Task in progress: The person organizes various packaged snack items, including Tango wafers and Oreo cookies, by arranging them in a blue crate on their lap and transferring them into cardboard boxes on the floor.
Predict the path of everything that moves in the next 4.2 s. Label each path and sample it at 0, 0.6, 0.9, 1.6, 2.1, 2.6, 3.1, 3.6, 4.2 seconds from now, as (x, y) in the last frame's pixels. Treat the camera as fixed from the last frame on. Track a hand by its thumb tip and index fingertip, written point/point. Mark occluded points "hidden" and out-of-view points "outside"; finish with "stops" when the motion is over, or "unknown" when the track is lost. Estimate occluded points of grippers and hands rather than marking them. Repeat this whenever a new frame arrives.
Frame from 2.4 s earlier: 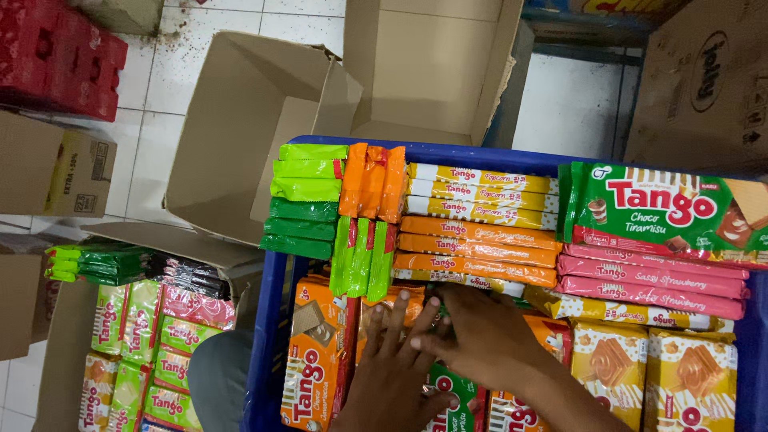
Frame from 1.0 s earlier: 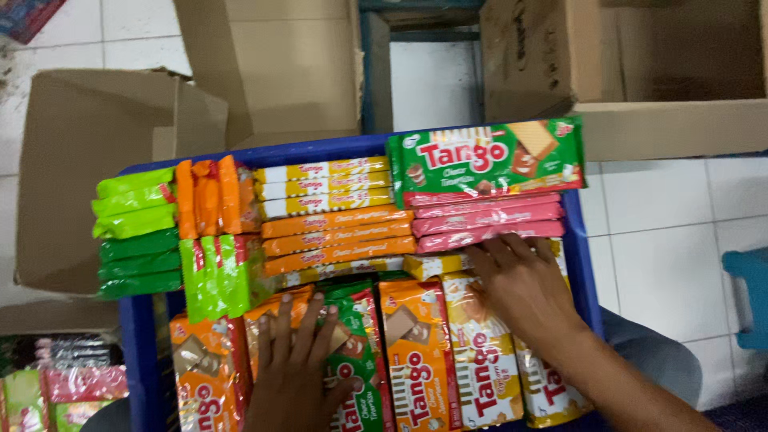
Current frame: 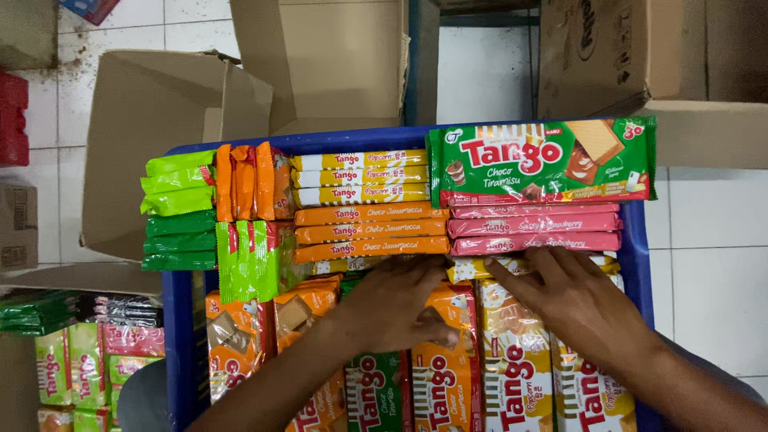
yellow Tango popcorn wafer pack: (534, 265) (530, 263) (532, 262) (539, 262) (559, 264) (624, 274) (593, 265) (546, 264) (536, 257)
left hand: (458, 334)/(448, 270) (447, 329)/(409, 285) (447, 310)/(428, 261) (458, 274)/(471, 255) (450, 271)/(460, 258) (476, 337)/(475, 262) (491, 343)/(477, 273) (482, 353)/(445, 276) (478, 309)/(455, 267)
right hand: (548, 294)/(492, 261) (542, 296)/(492, 263) (532, 300)/(490, 261) (540, 290)/(511, 257) (542, 272)/(521, 249) (605, 301)/(546, 254) (575, 287)/(530, 252) (515, 279)/(492, 255) (555, 300)/(525, 265)

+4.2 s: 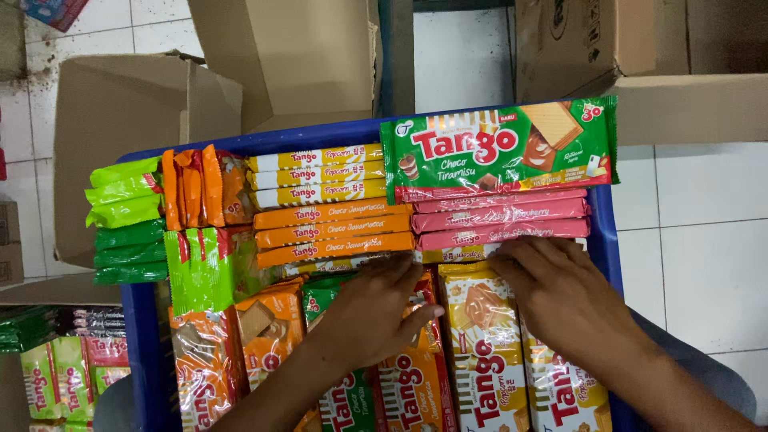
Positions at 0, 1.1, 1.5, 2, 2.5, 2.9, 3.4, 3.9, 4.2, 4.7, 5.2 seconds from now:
yellow Tango popcorn wafer pack: (502, 252) (525, 267) (547, 276) (544, 280) (540, 283) (537, 287) hidden hidden hidden hidden hidden
yellow Tango popcorn wafer pack: (564, 364) (564, 364) (564, 364) (564, 364) (564, 364) (518, 376) (506, 251) (494, 263) (499, 257) (492, 274) (492, 274)
left hand: (440, 310)/(421, 265) (531, 316)/(531, 273) (589, 309)/(544, 276) (607, 314)/(564, 264) (612, 312)/(554, 264) (541, 381)/(516, 339) outside/(510, 394) outside/(507, 399) outside/(509, 406) outside/(450, 374) outside/(439, 424)
right hand: (523, 295)/(492, 261) (524, 278)/(527, 281) (595, 280)/(559, 254) (679, 259)/(630, 234) (667, 251)/(628, 244) (581, 369)/(554, 290) (529, 284)/(505, 265) (529, 297)/(493, 270) (555, 296)/(513, 261) (483, 388)/(531, 347) (467, 390)/(522, 338)

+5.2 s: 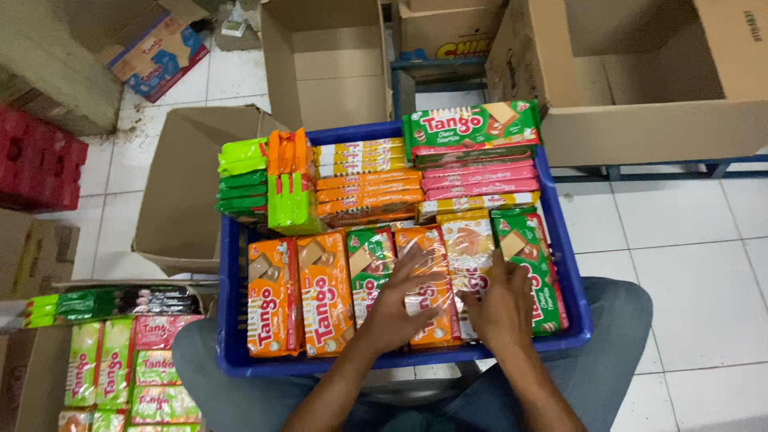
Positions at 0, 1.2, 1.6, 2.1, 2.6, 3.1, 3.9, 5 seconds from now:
stack of dark green Tango Choco Tiramisu packs: (470, 128) (470, 128) (470, 128) (470, 128) (470, 128) (470, 128) (531, 212) (546, 268)
left hand: (442, 308)/(443, 275) (314, 296)/(269, 255) (294, 286)/(266, 258) (306, 285)/(290, 265) (307, 286)/(283, 268) (308, 285)/(294, 275) (312, 292)/(273, 266) (556, 364)/(530, 261)
right hand: (464, 294)/(499, 248) (501, 290)/(514, 254) (485, 292)/(482, 255) (411, 303)/(414, 253) (434, 287)/(443, 239) (454, 222)/(455, 178) (510, 203)/(553, 157) (591, 279)/(566, 256)

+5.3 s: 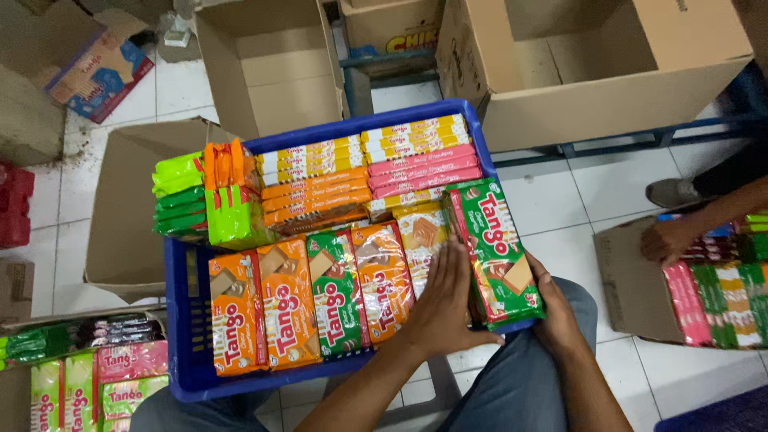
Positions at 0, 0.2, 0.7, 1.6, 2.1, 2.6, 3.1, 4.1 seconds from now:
stack of blue Tango wafer packs: outside outside outside outside outside outside outside (275, 176)
left hand: (503, 344)/(465, 248) (502, 347)/(462, 248) (499, 361)/(458, 262) outside outside outside outside (232, 425)/(182, 393)
right hand: (545, 274)/(519, 250) (533, 316)/(536, 269) (535, 319)/(534, 289) (173, 418)/(146, 402) (211, 379)/(184, 358) (223, 361)/(199, 343) (172, 427)/(159, 406) (246, 225)/(271, 182)

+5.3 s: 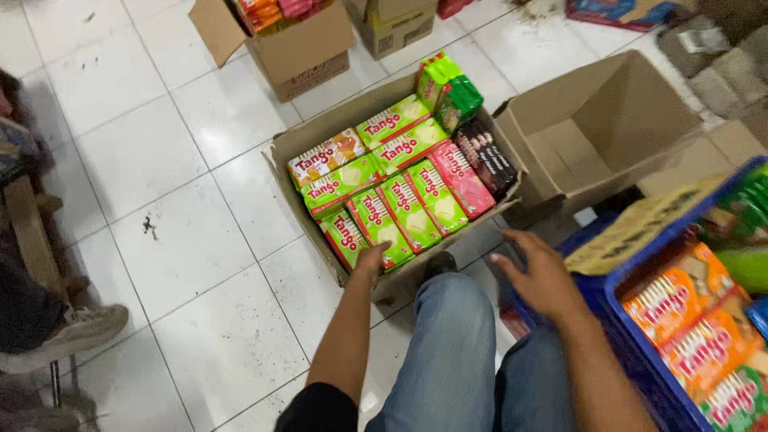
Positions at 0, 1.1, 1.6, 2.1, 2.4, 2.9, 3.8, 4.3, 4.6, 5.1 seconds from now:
stack of lime green Tango wafer packs: (379, 227) outside outside outside stops
stack of lime green Tango wafer packs: (409, 214) (409, 214) (409, 214) (409, 214) (407, 204) (415, 201) outside outside outside outside
left hand: (395, 243)/(375, 250) (390, 341)/(376, 268) unknown
right hand: (493, 256)/(495, 233) outside outside (596, 259)/(606, 249) (445, 271)/(439, 262) (451, 262)/(446, 243) outside outside (570, 283)/(576, 261) (469, 257)/(463, 241)

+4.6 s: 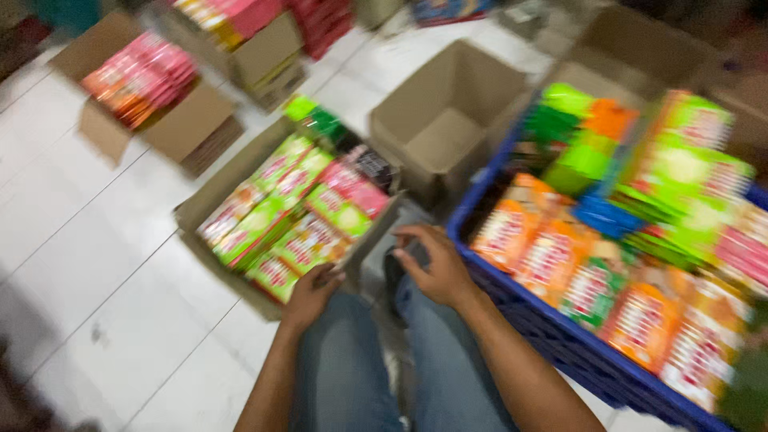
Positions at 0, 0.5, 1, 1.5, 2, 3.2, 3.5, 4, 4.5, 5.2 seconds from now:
stack of lime green Tango wafer packs: (338, 212) (344, 208) (336, 206) (566, 269) (748, 177) hidden hidden hidden (738, 173) (738, 173)
stack of pink Tango wafer packs: (355, 188) (355, 188) (355, 188) (355, 188) (355, 188) (360, 181) (359, 179) (365, 199) (722, 350) outside
left hand: (344, 274)/(337, 263) (354, 220)/(336, 235) (338, 211)/(339, 217) (430, 312)/(423, 252) (457, 344)/(448, 283) (365, 196)/(357, 207) (373, 193)/(354, 203) (355, 233)/(350, 218) (391, 320)/(392, 285) (376, 315)/(372, 299)
right hand: (409, 248)/(407, 229) (358, 257)/(355, 245) (366, 251)/(366, 234) (583, 308)/(613, 267) outside (361, 258)/(356, 239) (360, 255)/(351, 227) (382, 223)/(394, 199) (700, 370)/(727, 352) (525, 340)/(527, 320)

